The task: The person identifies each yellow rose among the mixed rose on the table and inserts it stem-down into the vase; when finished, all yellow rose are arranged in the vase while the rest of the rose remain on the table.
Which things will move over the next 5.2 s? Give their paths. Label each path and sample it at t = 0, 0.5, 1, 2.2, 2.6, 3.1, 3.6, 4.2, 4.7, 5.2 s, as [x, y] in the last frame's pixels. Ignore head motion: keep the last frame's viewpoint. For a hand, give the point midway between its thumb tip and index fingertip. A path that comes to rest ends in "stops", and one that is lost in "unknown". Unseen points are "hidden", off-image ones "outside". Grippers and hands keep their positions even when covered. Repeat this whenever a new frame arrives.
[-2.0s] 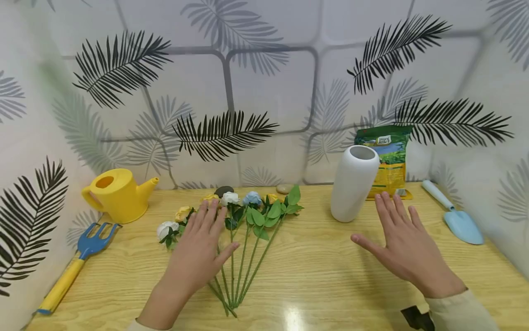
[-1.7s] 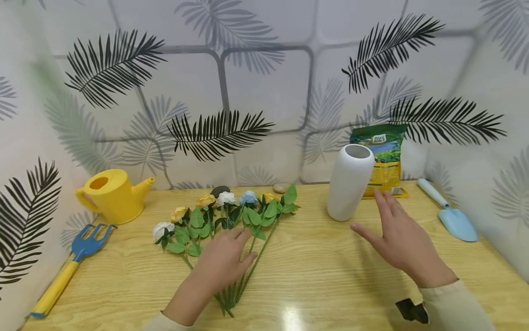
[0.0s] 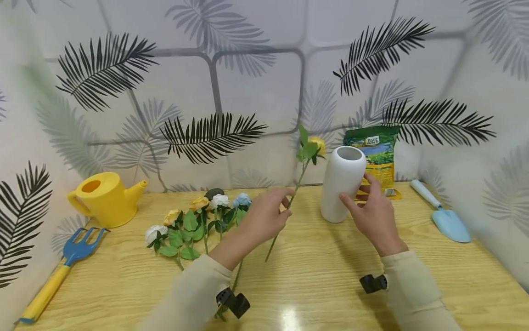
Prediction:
yellow rose: [303, 171] [339, 94] [355, 57] [374, 96] [375, 121] [365, 143] stops
left hand: [293, 200] [330, 138] [349, 108] [351, 140] [353, 144] [349, 146] [334, 143] [280, 177] [260, 226] [257, 232]

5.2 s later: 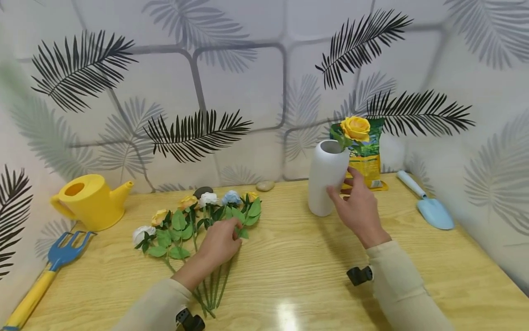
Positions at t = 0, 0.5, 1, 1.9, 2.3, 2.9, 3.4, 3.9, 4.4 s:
yellow rose: [246, 218] [252, 208] [291, 146] [336, 53] [337, 45] [337, 76] [336, 97] [333, 105] [332, 108]
left hand: [246, 229] [251, 216] [287, 164] [328, 90] [332, 81] [331, 111] [327, 130] [324, 139] [324, 141]

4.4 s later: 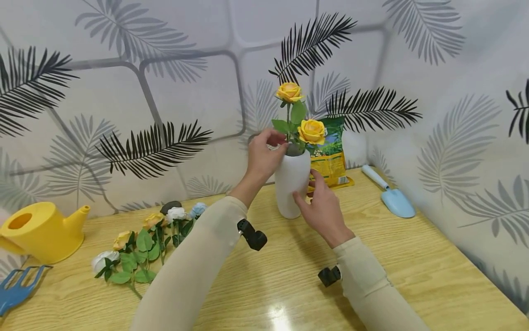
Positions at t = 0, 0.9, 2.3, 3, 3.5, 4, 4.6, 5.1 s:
yellow rose: [159, 234] [159, 234] [159, 234] [155, 234] [155, 236] [155, 237] [153, 232] [169, 181]
left hand: [285, 143] [263, 151] [176, 247] [177, 244] [169, 236] [170, 237] [168, 235] [183, 190]

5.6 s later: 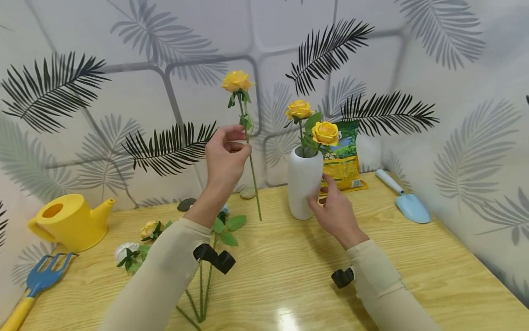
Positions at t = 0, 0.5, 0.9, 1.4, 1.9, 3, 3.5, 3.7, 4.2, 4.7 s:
yellow rose: [245, 120] [261, 79] [264, 63] [270, 80] [275, 101] [284, 112] [283, 119] [287, 130] stops
left hand: [250, 140] [267, 101] [271, 88] [277, 103] [281, 126] [291, 139] [291, 146] [289, 147] [278, 154] [241, 182]

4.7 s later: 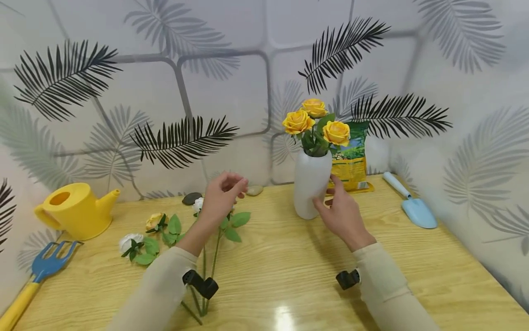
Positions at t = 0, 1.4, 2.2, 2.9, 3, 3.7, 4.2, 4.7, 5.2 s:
yellow rose: [166, 235] [166, 231] [179, 229] [183, 210] [185, 208] [229, 171] [276, 140] [321, 100] [328, 75]
left hand: [248, 179] [188, 238] [188, 231] [188, 208] [189, 206] [227, 179] [267, 156] [303, 128] [311, 105]

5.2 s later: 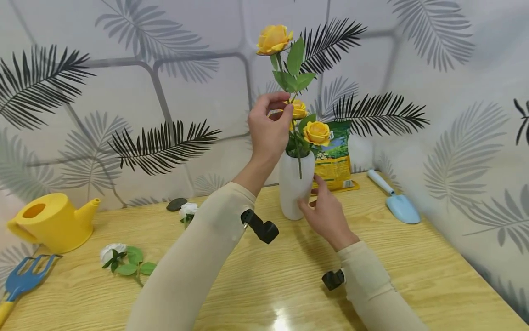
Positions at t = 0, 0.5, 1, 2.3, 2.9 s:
yellow rose: [287, 78] [274, 59] [286, 66] [284, 124] [285, 134]
left hand: [290, 106] [282, 87] [291, 98] [291, 148] [291, 156]

